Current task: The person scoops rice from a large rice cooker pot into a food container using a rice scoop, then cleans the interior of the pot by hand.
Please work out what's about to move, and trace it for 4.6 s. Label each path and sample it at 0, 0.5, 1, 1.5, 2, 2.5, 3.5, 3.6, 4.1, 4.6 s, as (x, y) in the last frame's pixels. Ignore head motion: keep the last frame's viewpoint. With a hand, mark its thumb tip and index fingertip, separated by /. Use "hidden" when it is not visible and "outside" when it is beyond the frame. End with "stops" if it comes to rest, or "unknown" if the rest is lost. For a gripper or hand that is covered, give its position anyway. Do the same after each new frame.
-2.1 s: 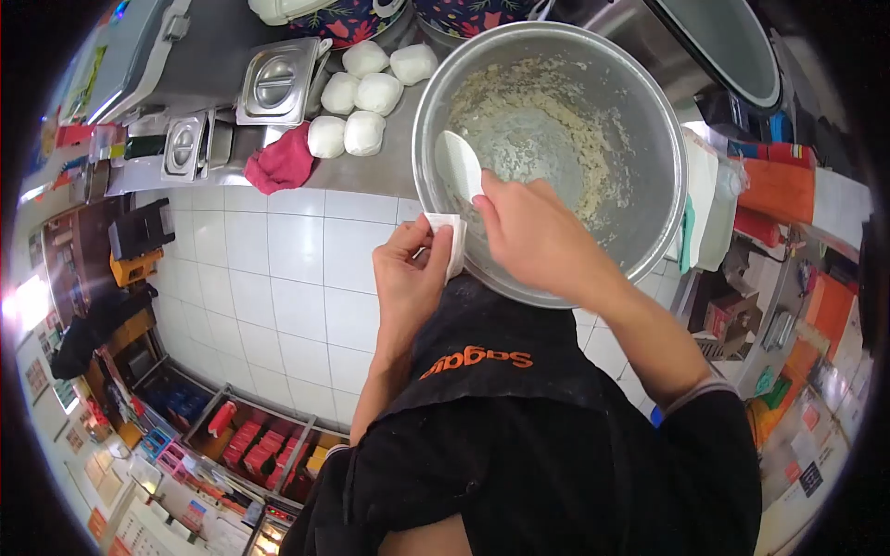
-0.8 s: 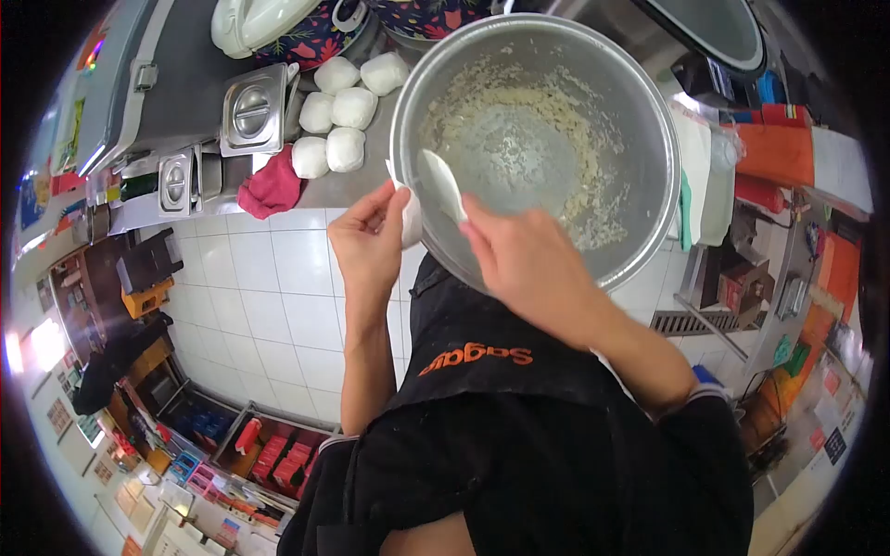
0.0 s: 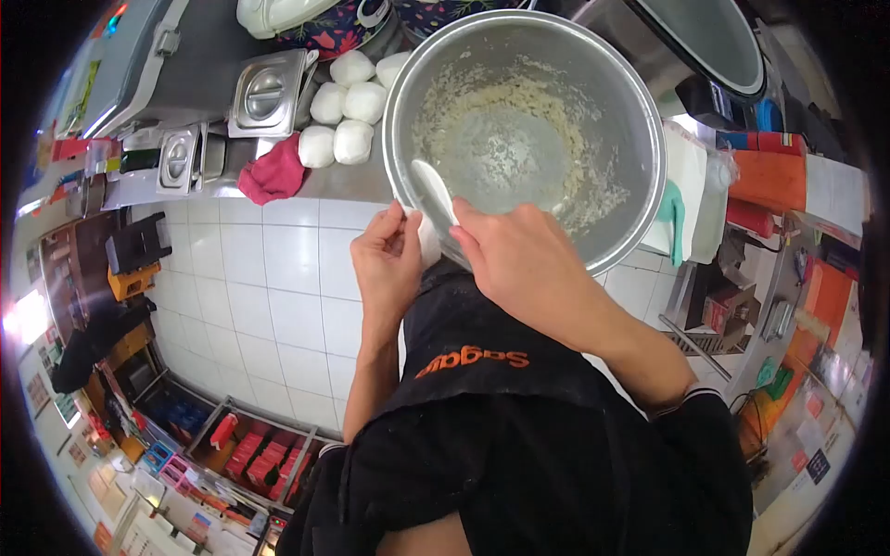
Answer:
large metal inner pot: (523, 146) (524, 152) (536, 148) (529, 141) (513, 134) (506, 132) (506, 132) (506, 132) (517, 133) (494, 128)
white rice paddle: (434, 192) (461, 182) (444, 175) (447, 158) (445, 139) (487, 132) (490, 122) (490, 129) (438, 150) (424, 166)
folded white paper towel: (426, 239) (453, 267) (421, 217) (445, 236) (426, 236) (354, 188) (388, 205) (410, 198) (448, 233) (435, 235)
left hand: (417, 215)/(418, 206) (439, 243)/(438, 233) (414, 186)/(412, 176) (432, 208)/(429, 198) (417, 225)/(392, 218) (344, 202)/(331, 201) (385, 218)/(387, 204) (396, 207)/(394, 201) (447, 237)/(432, 230) (438, 238)/(419, 233)
right hand: (463, 216)/(467, 213) (494, 194)/(498, 193) (465, 213)/(466, 205) (467, 168)/(480, 184) (459, 156)/(477, 165) (519, 158)/(529, 173) (523, 149)/(527, 155) (518, 156)/(521, 157) (457, 164)/(470, 174) (444, 183)/(460, 189)

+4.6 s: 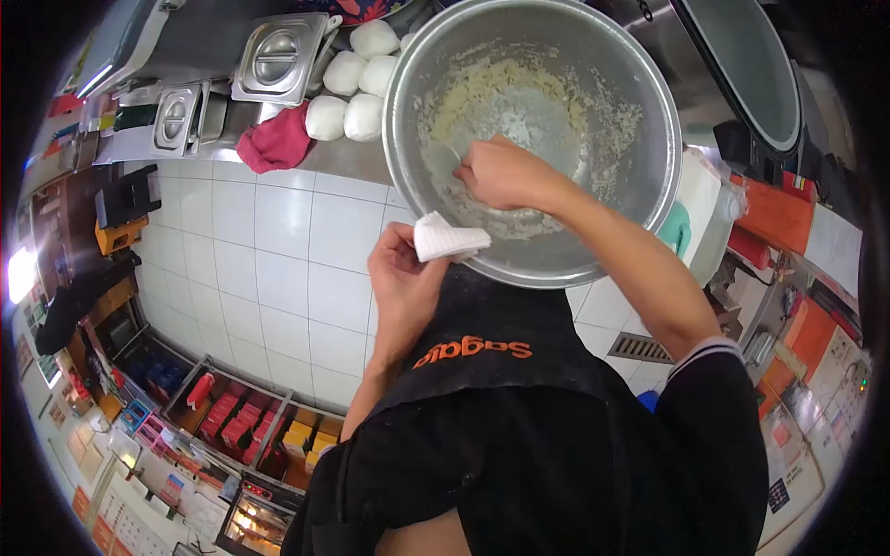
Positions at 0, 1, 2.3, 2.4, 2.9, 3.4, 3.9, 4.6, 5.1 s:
large metal inner pot: (531, 142) (508, 126) (499, 121) (497, 123) (488, 125) stops
white rice paddle: (444, 161) (547, 84) (437, 82) (438, 98) (444, 180) (463, 178) hidden hidden hidden
left hand: (451, 244)/(431, 236) (450, 240)/(429, 229) (444, 229)/(423, 217) (443, 231)/(422, 218) (437, 242)/(428, 228) (442, 246)/(428, 230) (442, 243)/(428, 227) (443, 244)/(429, 230) (430, 238)/(418, 227)
right hand: (463, 184)/(478, 191) (566, 108)/(558, 97) (471, 112)/(471, 109) (454, 148)/(454, 145) (474, 165)/(469, 163) (494, 169)/(495, 165) (502, 126)/(488, 116) (483, 131)/(476, 120) (478, 124)/(460, 120)

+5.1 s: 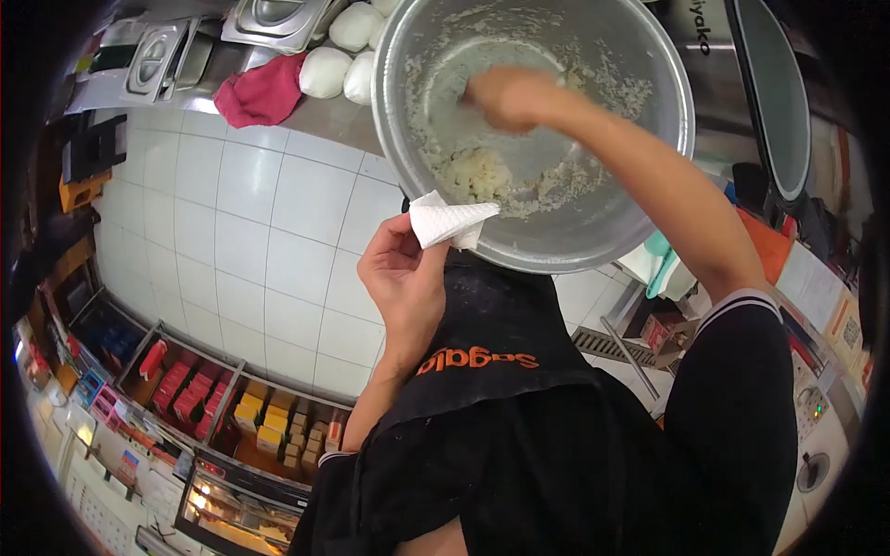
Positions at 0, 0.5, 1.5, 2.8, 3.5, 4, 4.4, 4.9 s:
large metal inner pot: (534, 121) (528, 120) (521, 130) (508, 194) (458, 220) (494, 236) (513, 247) (518, 253)
white rice paddle: hidden (455, 42) (553, 84) (553, 210) (594, 253) (554, 274) (541, 279) (539, 299)
folded white paper towel: (449, 222) (449, 223) (438, 217) (451, 206) (398, 157) (459, 153) (467, 165) (468, 174)
left hand: (445, 228)/(432, 214) (446, 227)/(433, 214) (433, 218)/(420, 215) (444, 209)/(438, 197) (373, 143)/(391, 144) (431, 151)/(444, 148) (445, 158)/(446, 165) (453, 173)/(449, 188)
right hand: (502, 108)/(480, 99) (502, 90)/(481, 77) (570, 116)/(570, 116) (598, 222)/(582, 208) (608, 242)/(623, 234) (581, 276)/(590, 267) (574, 286)/(580, 281) (568, 299)/(580, 295)

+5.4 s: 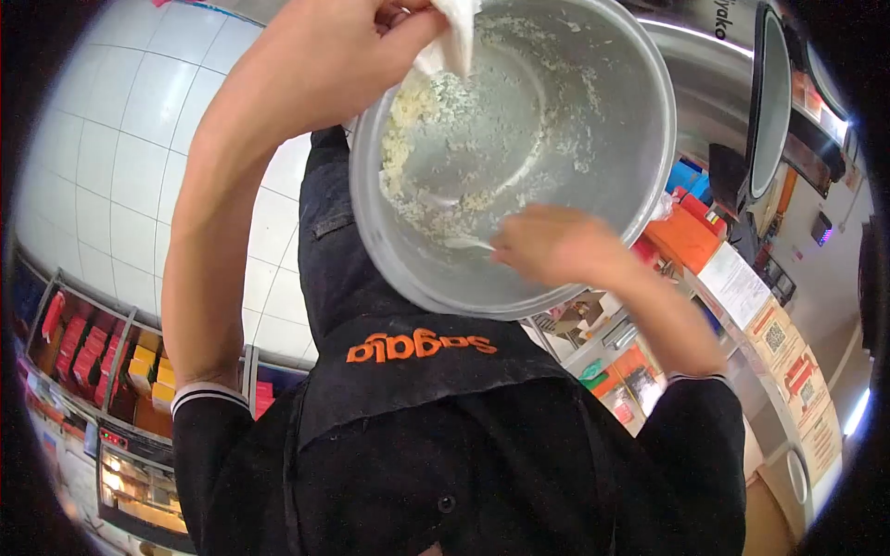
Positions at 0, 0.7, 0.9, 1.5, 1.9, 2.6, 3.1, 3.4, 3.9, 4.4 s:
large metal inner pot: (512, 150) (518, 142) (523, 140) (532, 132) (537, 135) (535, 139) (535, 133) (533, 133) (535, 129) (548, 122)
white rice paddle: (470, 243) (429, 210) (433, 223) (408, 192) (395, 151) (409, 151) (398, 125) (390, 131) (392, 112) (408, 92)
folded white paper towel: (452, 35) (435, 37) (431, 32) (414, 33) (404, 43) (387, 60) (376, 75) (372, 82) (378, 78) (394, 81)
left hand: (441, 16)/(451, 33) (428, 36)/(431, 37) (423, 27)/(425, 30) (408, 29)/(413, 37) (401, 41)/(399, 50) (378, 57)/(384, 64) (372, 73)/(375, 80) (366, 79)/(374, 86) (371, 81)/(384, 84) (386, 79)/(403, 78)
right hand: (499, 248)/(509, 246) (460, 225)/(473, 226) (464, 238)/(478, 238) (433, 204)/(434, 215) (426, 190)/(421, 197) (433, 181)/(428, 191) (421, 159)/(413, 174) (410, 166)/(406, 176) (414, 149)/(411, 157) (456, 111)/(441, 92)

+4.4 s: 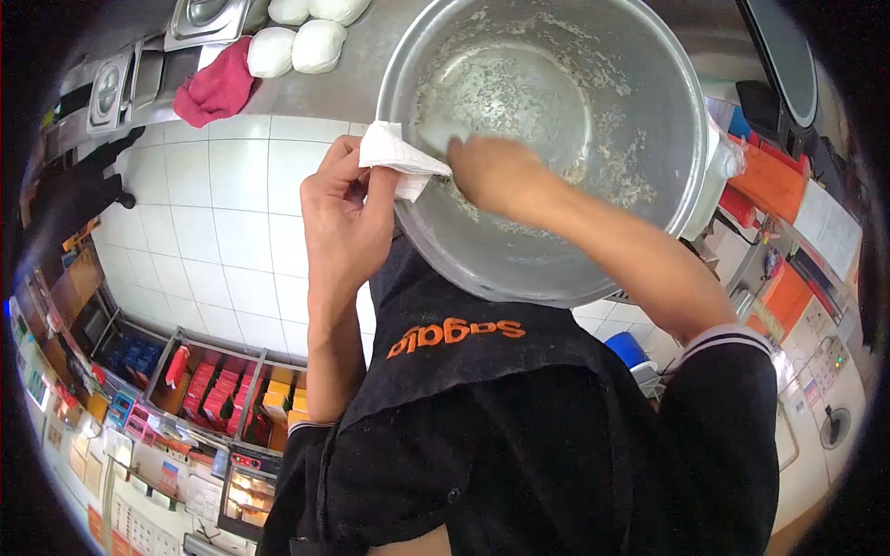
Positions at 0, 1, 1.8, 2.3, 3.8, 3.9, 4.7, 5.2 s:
large metal inner pot: (541, 139) (549, 140) (551, 137) (553, 133) (552, 127) (551, 127) (558, 131) (558, 130)
white rice paddle: (437, 139) (586, 127) (571, 109) (572, 82) (563, 77) (502, 62) (501, 170) (466, 128)
clump of cooked rice: (447, 158) (447, 158) (447, 158) (447, 158) (447, 158) (447, 158) (461, 157) (457, 140)
left hand: (392, 160)/(406, 152) (391, 159)/(382, 153) (395, 162)/(379, 160) (395, 161)/(377, 161) (378, 164)/(371, 148) (386, 160)/(376, 151) (409, 166)/(397, 169) (411, 168)/(401, 172)
right hand: (483, 142)/(467, 127) (593, 163)/(591, 151) (569, 157)/(573, 158) (566, 134)/(568, 142) (575, 107)/(578, 89) (532, 112)/(533, 91) (527, 175)/(534, 173) (494, 136)/(497, 130)

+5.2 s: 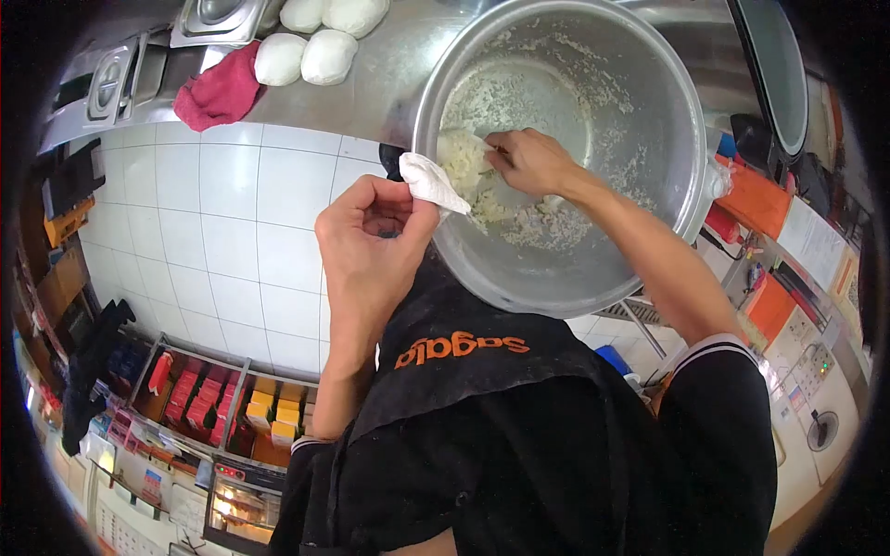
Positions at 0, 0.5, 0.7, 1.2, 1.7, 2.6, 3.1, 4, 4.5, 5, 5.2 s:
large metal inner pot: (559, 156) (561, 149) (562, 147) (563, 150) (584, 160) (584, 160) (584, 160) hidden hidden hidden hidden
white rice paddle: (470, 150) (523, 168) (542, 174) (672, 229) (718, 362) (752, 314) (794, 241) hidden hidden hidden hidden
folded white paper towel: (432, 183) (432, 176) (431, 172) (486, 183) (686, 317) (770, 272) (801, 196) hidden (699, 29) (702, 21) (703, 18)
clump of cooked rice: (464, 164) (504, 205) (520, 213) (745, 270) (749, 398) (778, 314) (818, 236) hidden hidden hidden hidden
left hand: (429, 194)/(418, 198) (424, 185)/(416, 182) (419, 178)/(414, 177) (472, 189)/(474, 157) (690, 323)/(699, 294) (768, 270)/(774, 276) (799, 194)/(806, 196) unknown
right hand: (497, 160)/(499, 153) (549, 186)/(536, 170) (564, 199)/(547, 184) (669, 250)/(652, 241) (714, 373)/(710, 357) (753, 317)/(751, 304) (796, 245)/(791, 232) unknown

